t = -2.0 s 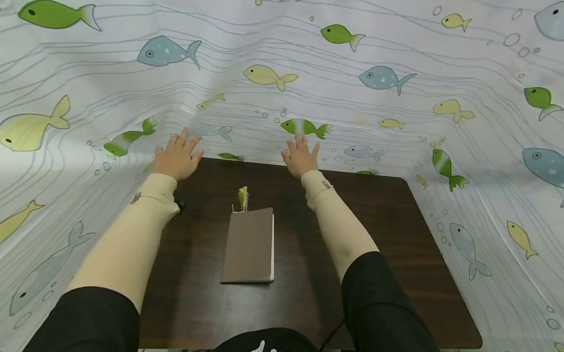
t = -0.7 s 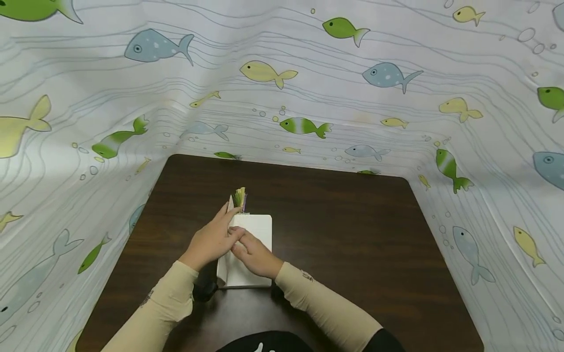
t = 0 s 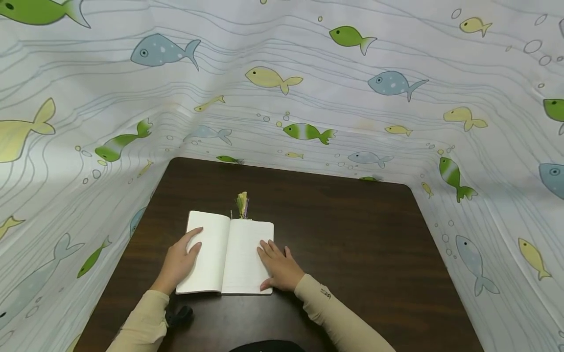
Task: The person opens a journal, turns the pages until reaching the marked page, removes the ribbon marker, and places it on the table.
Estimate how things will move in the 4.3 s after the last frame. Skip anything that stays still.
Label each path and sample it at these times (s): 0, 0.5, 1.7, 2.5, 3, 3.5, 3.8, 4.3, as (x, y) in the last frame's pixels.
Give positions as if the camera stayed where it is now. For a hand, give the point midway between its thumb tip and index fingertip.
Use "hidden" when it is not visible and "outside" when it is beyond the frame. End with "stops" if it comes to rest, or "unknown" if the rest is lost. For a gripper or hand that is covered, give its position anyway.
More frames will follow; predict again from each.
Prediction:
brown-covered journal: (227, 255) (232, 243) stops
left hand: (194, 236) (200, 226) (191, 226) (194, 232) (194, 233) (190, 229) stops
right hand: (253, 270) (258, 251) (241, 256) (261, 254) (259, 246) (226, 256) (215, 275) (255, 260)

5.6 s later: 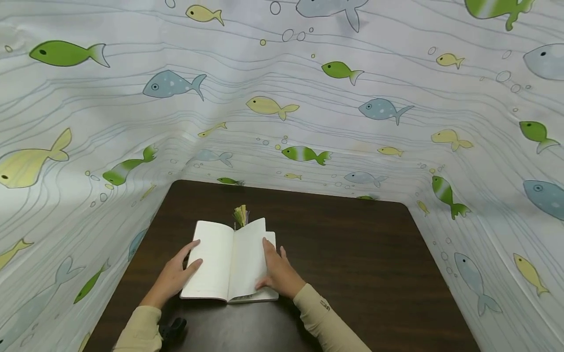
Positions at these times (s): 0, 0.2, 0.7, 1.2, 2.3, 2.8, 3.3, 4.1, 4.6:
yellow tasseled bookmark: hidden hidden (243, 262) (244, 264) (286, 256) (373, 256) stops
right hand: (253, 265) (248, 263) (218, 287) (236, 287) (287, 254) (372, 258) unknown

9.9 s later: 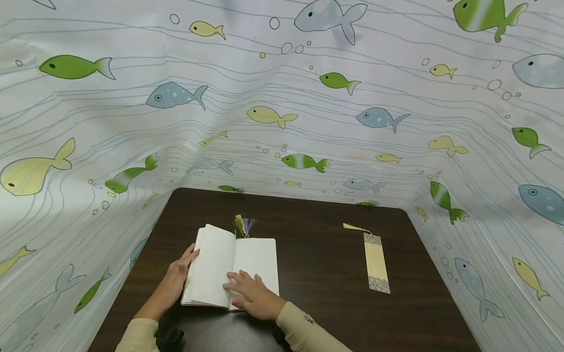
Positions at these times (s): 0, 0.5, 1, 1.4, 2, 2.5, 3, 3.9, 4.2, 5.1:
left hand: (189, 258) (191, 265) (193, 270) stops
right hand: (221, 296) (239, 288) (263, 284) (263, 284) (262, 281) (264, 271) (267, 260) (254, 254) (226, 281) (242, 287)

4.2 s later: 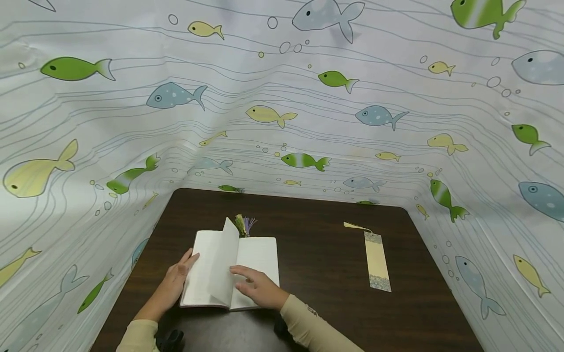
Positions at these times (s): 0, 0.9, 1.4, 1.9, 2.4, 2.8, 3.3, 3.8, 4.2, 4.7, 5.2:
left hand: (187, 259) (193, 268) (194, 270) unknown
right hand: (226, 280) (243, 286) (265, 283) (265, 283) (265, 277) (265, 274) (253, 262) (222, 285) (217, 300) (244, 291) (264, 285)

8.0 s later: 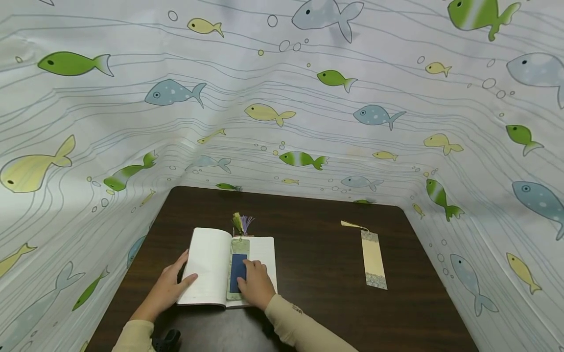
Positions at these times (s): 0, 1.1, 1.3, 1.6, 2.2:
blue and green tasseled bookmark: (238, 270) (228, 272) (226, 270) (234, 267) (311, 249)
right hand: (235, 271) (235, 262) (235, 263) (239, 263) (311, 249)

